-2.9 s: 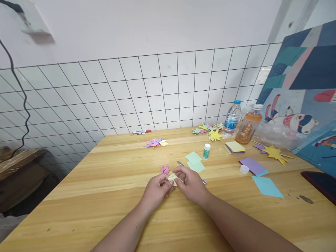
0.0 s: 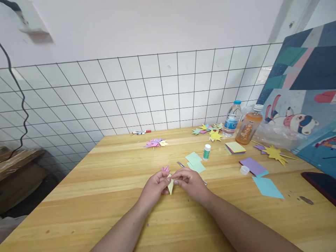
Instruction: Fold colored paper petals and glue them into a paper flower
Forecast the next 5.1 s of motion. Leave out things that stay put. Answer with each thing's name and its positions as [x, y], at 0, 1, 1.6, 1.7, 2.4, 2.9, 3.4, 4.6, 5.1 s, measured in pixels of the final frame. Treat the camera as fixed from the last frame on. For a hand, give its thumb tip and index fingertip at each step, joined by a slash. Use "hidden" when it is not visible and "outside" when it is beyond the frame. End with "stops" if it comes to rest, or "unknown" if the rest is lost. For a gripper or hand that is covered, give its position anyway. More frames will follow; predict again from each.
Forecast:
pale yellow folded paper petal: [171, 185] [170, 179] [171, 180] [172, 184] [171, 182] [176, 185] [173, 174] [178, 175] [176, 172]
left hand: [173, 176]/[170, 177] [176, 183]/[173, 176] [176, 183]/[173, 172] [176, 179]/[174, 180] [172, 177]/[171, 180] [175, 183]/[174, 187] [171, 176]/[171, 181] [158, 175]/[162, 172] [158, 179]/[165, 170]
right hand: [175, 181]/[170, 177] [178, 179]/[175, 179] [175, 179]/[176, 182] [175, 180]/[176, 184] [173, 181]/[175, 183] [176, 179]/[176, 182] [176, 179]/[173, 168] [184, 169]/[180, 163] [207, 155]/[217, 145]

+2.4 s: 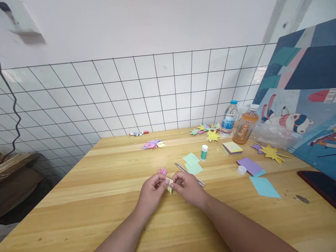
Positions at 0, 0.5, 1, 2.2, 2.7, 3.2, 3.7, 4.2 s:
pale yellow folded paper petal: [169, 185] [174, 189] [170, 177] [176, 178] [174, 175] stops
pink folded paper petal: [163, 172] [163, 172] [163, 172] [163, 172] [163, 172] [166, 179] [167, 184] [168, 190]
green and white glue stick: [204, 153] [204, 153] [204, 153] [204, 153] [204, 153] [208, 154] [193, 165] [182, 182]
left hand: [169, 180]/[169, 183] [173, 186]/[171, 191] [168, 179]/[169, 184] [155, 178]/[159, 175] [156, 182]/[163, 173] [158, 194]/[165, 182] [158, 205]/[167, 187] [169, 218]/[171, 196]
right hand: [171, 184]/[173, 186] [174, 182]/[174, 185] [173, 182]/[171, 170] [182, 172]/[178, 165] [204, 157]/[215, 147] [208, 153]/[209, 149] [191, 161]/[190, 163] [179, 177]/[180, 184]

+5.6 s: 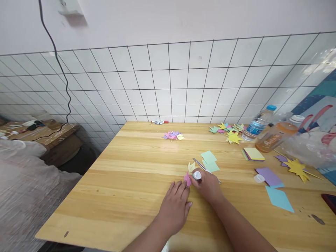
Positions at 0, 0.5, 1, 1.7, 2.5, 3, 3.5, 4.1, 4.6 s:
green and white glue stick: [196, 176] [203, 178] [196, 182] [199, 184] [197, 180] [195, 179] [198, 181] [199, 177] [235, 160]
left hand: [191, 202]/[192, 187] [185, 196]/[191, 186] [184, 201]/[191, 187] [186, 201]/[190, 188] [187, 203]/[195, 189] [186, 202]/[193, 190] [187, 201]/[195, 190] [189, 203]/[198, 191] [185, 199]/[194, 189]
right hand: [190, 175]/[194, 176] [200, 176]/[200, 177] [190, 180]/[193, 181] [193, 182]/[196, 186] [189, 179]/[194, 183] [190, 177]/[193, 180] [194, 177]/[195, 180] [195, 175]/[195, 176] [235, 161]/[229, 156]

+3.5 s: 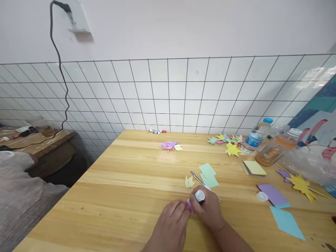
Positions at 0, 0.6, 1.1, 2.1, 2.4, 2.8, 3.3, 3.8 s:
pale yellow folded paper petal: [189, 182] [189, 182] [189, 182] [190, 181] [193, 187] [194, 205] stops
green and white glue stick: [196, 198] [198, 194] [237, 175] [233, 174] stops
right hand: [192, 194]/[193, 198] [193, 192]/[193, 192] [236, 176]/[229, 171] [194, 183]/[194, 181] [199, 189]/[199, 191] [202, 207]/[200, 210] [202, 204]/[200, 210] [201, 204]/[199, 209]

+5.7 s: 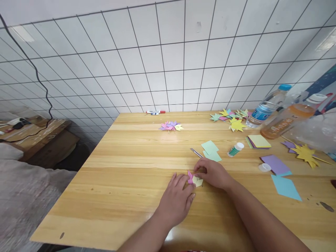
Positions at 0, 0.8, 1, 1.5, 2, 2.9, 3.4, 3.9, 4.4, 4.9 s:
pale yellow folded paper petal: [197, 181] [197, 182] [198, 183] [198, 180] [198, 181] [197, 173] [187, 182] [184, 179] [183, 178] [183, 174]
pink folded paper petal: [191, 178] [190, 176] [190, 177] [190, 177] [190, 177] [191, 170] [179, 181] [175, 179] [174, 178] [174, 173]
left hand: [193, 195]/[196, 189] [193, 195]/[198, 189] [193, 196]/[199, 188] [193, 196]/[198, 190] [191, 196]/[198, 190] [182, 185]/[182, 175] [185, 187]/[184, 186] [182, 183]/[182, 183] [180, 182]/[180, 182] [180, 179]/[170, 162]
right hand: [197, 174]/[195, 173] [196, 174]/[197, 175] [196, 174]/[198, 175] [194, 177]/[197, 166] [201, 166]/[201, 169] [200, 177]/[203, 177] [191, 185]/[191, 174] [197, 184]/[196, 168] [200, 179]/[197, 181] [207, 173]/[204, 179]

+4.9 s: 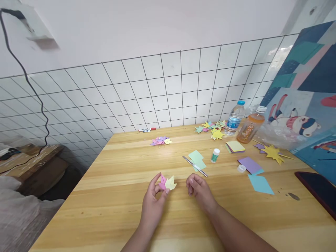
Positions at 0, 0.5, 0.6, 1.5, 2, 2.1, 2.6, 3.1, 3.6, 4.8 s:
pale yellow folded paper petal: [171, 183] [168, 169] [171, 178] [170, 165] stops
pink folded paper petal: [163, 183] [159, 173] [163, 183] [164, 167] stops
light green paper square: [196, 156] [196, 156] [196, 156] [196, 156] [193, 156] [192, 157] [193, 159] [175, 174] [175, 177] [178, 175]
left hand: [168, 188]/[159, 173] [163, 173]/[160, 169] [166, 178]/[165, 178] [160, 168]/[153, 160] [171, 180]/[177, 181] [171, 179]/[176, 181] [172, 178]/[174, 181] [170, 170]/[178, 169] [175, 174]/[177, 170] [180, 178]/[179, 180]
right hand: [189, 178]/[190, 185] [192, 177]/[189, 183] [192, 177]/[189, 183] [186, 178]/[186, 181] [197, 163]/[194, 159] [197, 161]/[194, 161] [196, 160]/[195, 161] [182, 180]/[177, 178] [180, 183]/[177, 184] [181, 175]/[183, 178]

